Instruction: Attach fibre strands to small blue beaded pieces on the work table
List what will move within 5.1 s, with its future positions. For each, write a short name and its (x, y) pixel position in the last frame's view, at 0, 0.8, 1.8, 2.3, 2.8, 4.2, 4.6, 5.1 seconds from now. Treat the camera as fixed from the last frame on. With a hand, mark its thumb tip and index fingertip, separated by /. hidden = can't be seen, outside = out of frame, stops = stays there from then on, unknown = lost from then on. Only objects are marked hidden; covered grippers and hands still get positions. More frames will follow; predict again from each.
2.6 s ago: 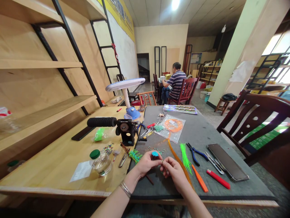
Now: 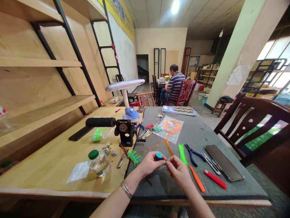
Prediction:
small blue beaded piece: (159, 156) (154, 148) (157, 155) (156, 155) (163, 162) (159, 155) stops
orange-handled awl: (197, 179) (197, 179) (197, 179) (197, 179) (197, 179) (197, 169) (172, 168) (173, 170)
left hand: (168, 162)/(167, 162) (159, 149)/(159, 149) (165, 160)/(165, 158) (163, 157)/(163, 159) (166, 163)/(170, 165) (166, 157)/(164, 161) stops
right hand: (166, 160)/(168, 166) (170, 159)/(172, 165) (167, 160)/(169, 166) (173, 159)/(172, 163) (168, 159)/(168, 166) (193, 166)/(193, 168) (170, 167)/(169, 171) (171, 168)/(167, 164)

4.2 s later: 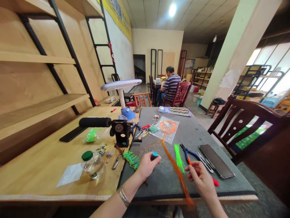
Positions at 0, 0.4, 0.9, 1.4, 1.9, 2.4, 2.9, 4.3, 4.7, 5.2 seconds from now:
small blue beaded piece: (155, 155) (154, 155) (156, 155) (156, 158) (158, 159) (159, 156) (161, 160) (158, 159) (163, 161) (165, 167)
orange-handled awl: (191, 167) (167, 167) (169, 168) (168, 166) (168, 167) (169, 167) (169, 168) (172, 166) (184, 181) (181, 184)
left hand: (162, 157)/(160, 161) (162, 156)/(160, 160) (163, 158)/(161, 162) (163, 159)/(162, 163) (163, 161)/(162, 165) (165, 160)/(161, 163) (158, 163)/(162, 164) (166, 161)/(164, 164) (169, 167)/(171, 162) (171, 176)/(171, 173)
right hand: (187, 164)/(188, 166) (166, 166)/(164, 170) (166, 168)/(162, 164) (167, 166)/(163, 161) (167, 167)/(163, 163) (169, 169)/(163, 165) (168, 168)/(164, 165) (169, 166)/(167, 169) (174, 173)/(173, 176) (173, 177)/(174, 181)

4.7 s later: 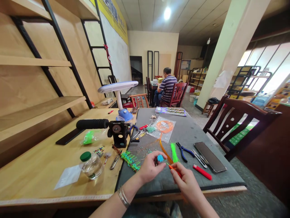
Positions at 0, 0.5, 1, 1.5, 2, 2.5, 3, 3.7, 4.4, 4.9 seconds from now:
small blue beaded piece: (160, 159) (161, 164) (160, 162) (159, 161) (156, 157) (152, 151) (152, 151) (157, 153) (158, 157) (160, 162)
orange-handled awl: (175, 171) (172, 173) (172, 171) (187, 167) (189, 170) stops
blue-handled pliers: (184, 151) (184, 151) (184, 151) (184, 151) (182, 150) (173, 161) (169, 163) (172, 160) (185, 151) (187, 153)
left hand: (165, 164)/(167, 160) (168, 172)/(168, 170) (167, 168)/(167, 169) (166, 167)/(165, 168) (165, 162)/(163, 163) (161, 153)/(160, 155) (161, 153)/(160, 155) (165, 159)/(163, 159) (165, 161)/(164, 162) (168, 166)/(166, 170)
right hand: (170, 169)/(170, 173) (169, 173)/(170, 177) (172, 173)/(170, 177) (184, 167)/(183, 167) (182, 153)/(184, 150) (172, 164)/(171, 159) (169, 168)/(167, 162) (171, 163)/(170, 164) (183, 154)/(183, 151) (196, 157)/(195, 156)

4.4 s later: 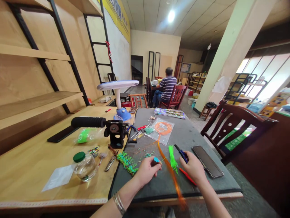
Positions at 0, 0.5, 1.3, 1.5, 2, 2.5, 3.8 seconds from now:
silver thread snips: (197, 163) (196, 163) (195, 163) (202, 166) (179, 168) (165, 169) (168, 167)
thin green fibre strand: (162, 160) hidden hidden hidden hidden (161, 168) hidden
left hand: (163, 165)/(161, 166) (165, 170)/(163, 174) (163, 168)/(163, 170) (162, 166)/(160, 169) stops
right hand: (181, 157)/(181, 155) (193, 162)/(192, 160) (200, 166)/(198, 168) (205, 171)/(206, 174) (180, 174)/(176, 164) (165, 173)/(162, 171) (168, 167)/(166, 173)

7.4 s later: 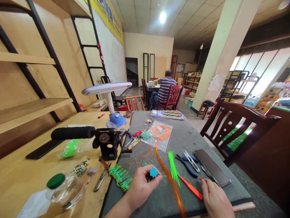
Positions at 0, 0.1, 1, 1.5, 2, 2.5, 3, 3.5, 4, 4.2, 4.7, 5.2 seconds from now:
small blue beaded piece: (153, 173) (154, 173) (156, 175) (153, 174) (152, 174) (151, 173) (151, 173) (149, 175) (148, 177) (145, 179) (132, 188) (132, 189)
red stick lighter: (202, 181) (202, 181) (209, 186) stops
thin green fibre strand: (164, 176) (164, 176) (161, 177) (159, 177) (159, 177) (158, 177) hidden hidden hidden (151, 184) (146, 194) (140, 194)
left hand: (162, 176)/(160, 181) (162, 176)/(160, 181) (160, 177)/(157, 185) (158, 178)/(159, 178) (158, 179)/(159, 175) (158, 178)/(158, 177) (158, 179)/(154, 182) (155, 181)/(153, 184) (152, 181)/(151, 184) (148, 184)/(147, 187) (131, 190)/(132, 196) (131, 192)/(133, 194)
right hand: (202, 181)/(201, 184) (202, 182)/(201, 183) (165, 176)/(160, 175) (165, 177)/(161, 173) (163, 178)/(161, 179) (163, 178)/(160, 179) (160, 177)/(156, 177) (159, 180)/(155, 180) (157, 182)/(154, 181) (157, 183)/(154, 184) (152, 192)/(147, 193) (144, 192)/(141, 194)

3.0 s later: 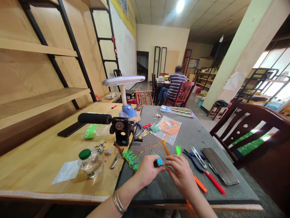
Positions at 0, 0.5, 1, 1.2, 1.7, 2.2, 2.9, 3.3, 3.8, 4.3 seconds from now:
small blue beaded piece: (159, 162) (158, 163) (157, 164) (154, 166) (143, 172) (142, 172) (138, 173) (167, 181) (170, 190) (168, 195)
thin green fibre strand: hidden hidden hidden (160, 171) (154, 178) (149, 178) hidden hidden hidden hidden
left hand: (166, 168)/(162, 169) (164, 169)/(162, 171) (161, 168)/(159, 171) (157, 171)/(156, 173) (141, 173)/(142, 178) (141, 174)/(143, 177) (132, 176)/(139, 176) (165, 184)/(169, 186) (167, 190)/(172, 190) (166, 194)/(173, 193)
right hand: (168, 166)/(164, 165) (167, 169)/(164, 168) (165, 170)/(162, 169) (165, 171)/(162, 171) (160, 177)/(156, 178) (153, 177)/(150, 178) (161, 164)/(157, 162) (183, 174)/(179, 173) (185, 178)/(180, 177) (188, 169)/(184, 169)

